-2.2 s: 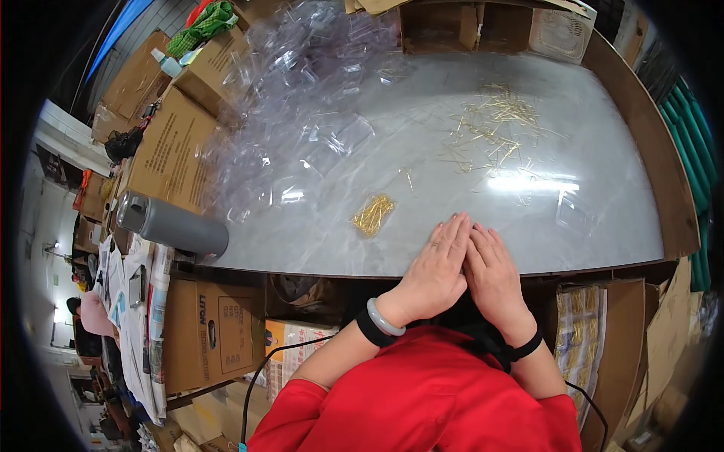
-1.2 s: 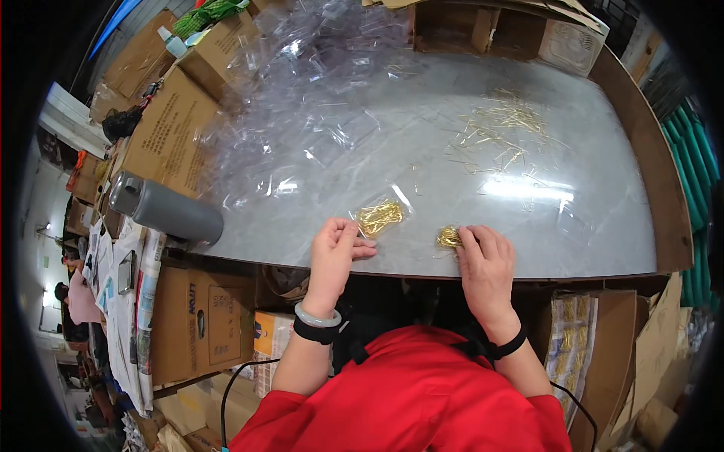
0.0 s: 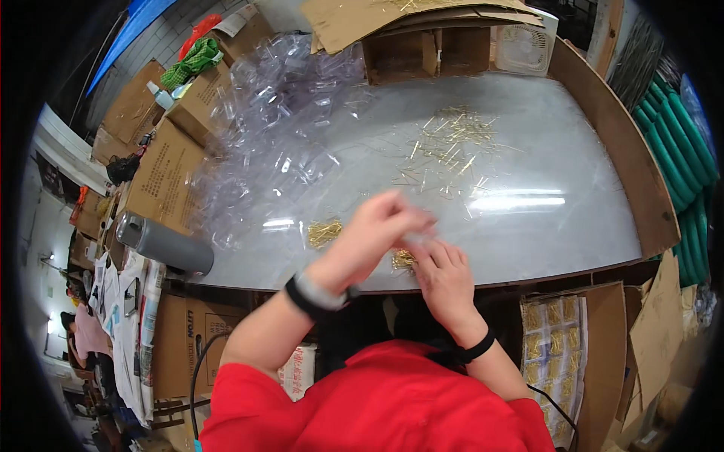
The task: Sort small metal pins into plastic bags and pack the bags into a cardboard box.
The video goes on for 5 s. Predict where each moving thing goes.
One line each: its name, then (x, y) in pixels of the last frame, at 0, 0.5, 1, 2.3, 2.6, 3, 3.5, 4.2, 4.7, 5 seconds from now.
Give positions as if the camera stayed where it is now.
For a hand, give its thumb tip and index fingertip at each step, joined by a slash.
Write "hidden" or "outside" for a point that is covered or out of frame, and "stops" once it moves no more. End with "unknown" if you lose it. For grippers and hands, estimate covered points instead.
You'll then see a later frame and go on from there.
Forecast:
clear plastic blister tray: (416, 235) (385, 319) (375, 314) (392, 268) (400, 268) stops
bunch of gold pins: (403, 260) (388, 259) (374, 308) (394, 267) (400, 267) stops
left hand: (422, 216)/(418, 220) (379, 309)/(379, 313) (371, 319)/(369, 320) (392, 288)/(383, 248) (391, 287)/(386, 245) (394, 289)/(394, 248) stops
right hand: (417, 267)/(416, 248) (401, 271)/(401, 254) (394, 322)/(385, 303) (394, 300)/(407, 255) (433, 256)/(425, 243) (433, 255)/(432, 248) (429, 251)/(430, 246) (430, 258)/(434, 254) (424, 262)/(412, 231) (417, 260)/(404, 233)

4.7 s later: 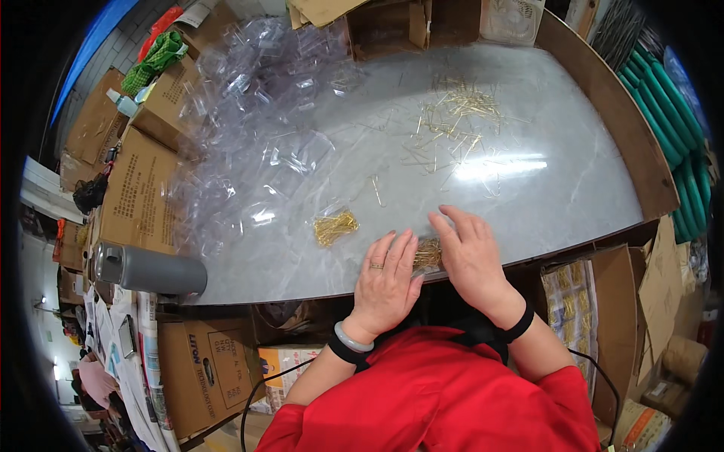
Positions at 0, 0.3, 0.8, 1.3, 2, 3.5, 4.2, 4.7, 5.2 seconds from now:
clear plastic blister tray: (428, 254) (427, 257) (435, 249) (435, 254) (435, 258) (378, 240) (345, 231) stops
bunch of gold pins: (428, 254) (427, 257) (435, 249) (433, 253) (434, 260) (378, 240) (345, 231) stops
bunch of gold pins: hidden hidden hidden hidden hidden hidden (443, 193) (447, 207) (431, 204)
left hand: (416, 278)/(413, 237) (416, 276)/(414, 237) (430, 271)/(410, 232) (436, 271)/(422, 232) (432, 271)/(421, 233) (388, 264)/(375, 228) (407, 287)/(401, 265) (431, 278)/(426, 246) (415, 252)/(409, 227)
right hand: (447, 245)/(433, 214) (440, 245)/(424, 216) (442, 270)/(446, 260) (449, 223)/(453, 221) (441, 238)/(446, 227) (429, 157)/(428, 126) (447, 218)/(445, 173) (458, 243)/(450, 213) (445, 231)/(442, 202)

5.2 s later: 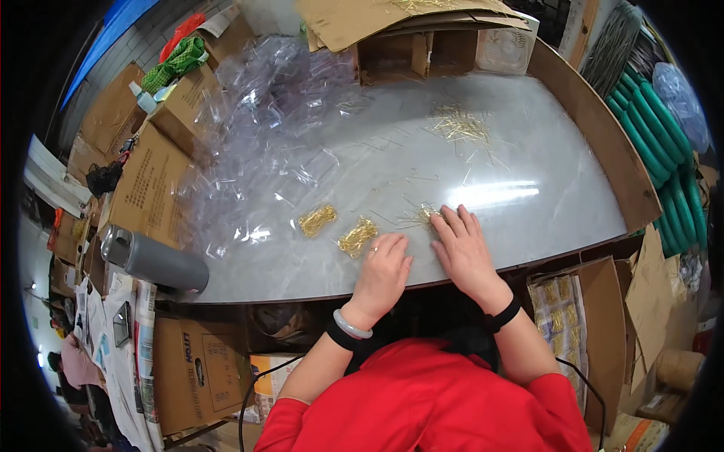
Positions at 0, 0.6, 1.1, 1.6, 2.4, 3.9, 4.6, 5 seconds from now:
bunch of gold pins: (425, 217) (404, 247) (437, 246) (430, 240) (411, 242) (437, 251) (435, 253) (426, 249)
left hand: (410, 261)/(404, 238) (411, 262)/(390, 220) (434, 266)/(432, 229) (431, 250)/(426, 215) (396, 249)/(394, 236) (424, 268)/(428, 242) (428, 269)/(431, 242) (423, 265)/(416, 230)
right hand: (437, 243)/(435, 216) (428, 265)/(413, 243) (456, 251)/(450, 239) (438, 232)/(436, 207) (425, 251)/(416, 229) (449, 262)/(453, 224) (455, 257)/(455, 238) (455, 252)/(457, 239)

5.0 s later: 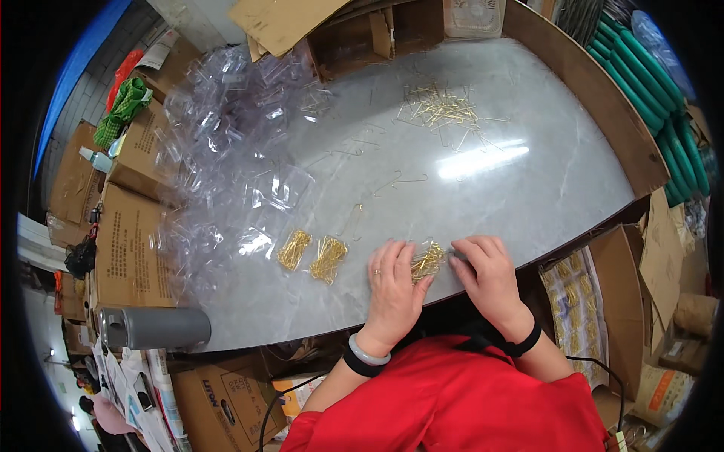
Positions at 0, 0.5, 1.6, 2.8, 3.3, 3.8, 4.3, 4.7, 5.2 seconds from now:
clear plastic tray with gold pins: (294, 249) (294, 249) (294, 249) (294, 249) (294, 249) (294, 249) (293, 249) (301, 332) (391, 341)
bunch of gold pins: (427, 261) (421, 262) (409, 269) hidden (405, 269) (407, 268) (410, 266) (411, 270) (403, 285)
left hand: (426, 277)/(411, 244) (421, 278)/(414, 251) (414, 286)/(403, 256) (419, 277)/(411, 248) (406, 290)/(391, 265) (402, 286)/(394, 265) (286, 260)/(294, 269) (298, 346)/(302, 349) (376, 346)/(378, 352)
right hand: (458, 259)/(458, 246) (444, 258)/(437, 239) (421, 281)/(410, 251) (436, 276)/(422, 255) (428, 276)/(416, 260) (430, 274)/(415, 257) (431, 269)/(418, 257) (431, 274)/(417, 262) (429, 284)/(410, 273)

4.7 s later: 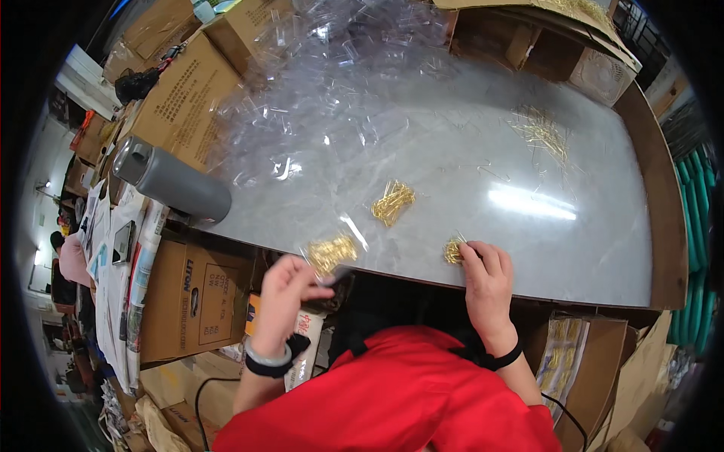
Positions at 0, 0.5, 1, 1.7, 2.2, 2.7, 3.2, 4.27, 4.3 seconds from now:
clear plastic tray with gold pins: (333, 252) (406, 305) (413, 308) (447, 265) (462, 260) (463, 263) stops
bunch of gold pins: (455, 251) (441, 260) (412, 304) (440, 263) hidden hidden hidden hidden hidden
left hand: (312, 268)/(314, 272) (383, 305)/(381, 311) (402, 301)/(402, 306) (423, 257)/(417, 258) (441, 271)/(450, 238) (447, 279)/(455, 243) (447, 278)/(451, 246) (440, 272)/(447, 245) (439, 272)/(447, 245)
right hand: (469, 264)/(465, 246) (464, 272)/(454, 252) (434, 321)/(423, 302) (461, 282)/(453, 263) (466, 276)/(477, 244) (476, 277)/(487, 259) (477, 273)/(483, 265) (468, 262)/(471, 252) (462, 264)/(462, 253)

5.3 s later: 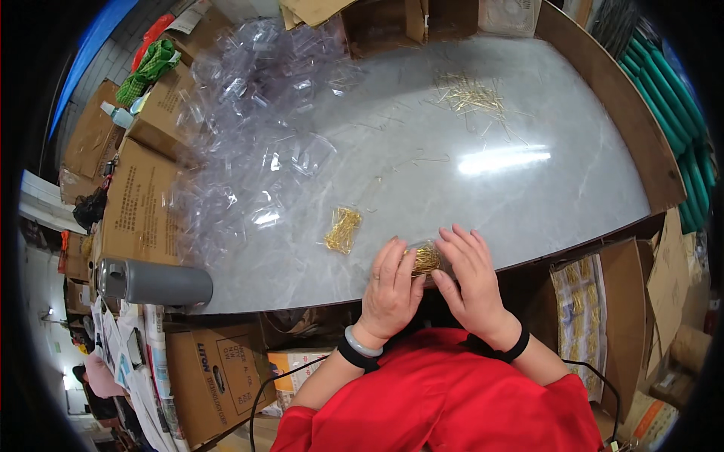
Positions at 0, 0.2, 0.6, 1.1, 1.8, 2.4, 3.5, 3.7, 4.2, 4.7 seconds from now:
clear plastic tray with gold pins: (425, 260) (416, 265) (428, 262) (416, 257) (448, 238) (449, 232) (456, 241) stops
left hand: (418, 275)/(413, 247) (423, 278)/(407, 249) (427, 283)/(418, 250) (416, 288)/(384, 231) (427, 294)/(401, 234) (446, 284)/(430, 237) (452, 269)/(442, 225) (454, 270)/(446, 227) (453, 268)/(446, 230) (453, 268)/(453, 231)
right hand: (430, 279)/(439, 244) (427, 264)/(432, 248) (435, 273)/(445, 241) (420, 289)/(423, 241) (431, 255)/(438, 216) (455, 261)/(467, 196) (464, 250)/(472, 212) (469, 251)/(469, 222) (472, 264)/(475, 235) (472, 260)/(477, 238)

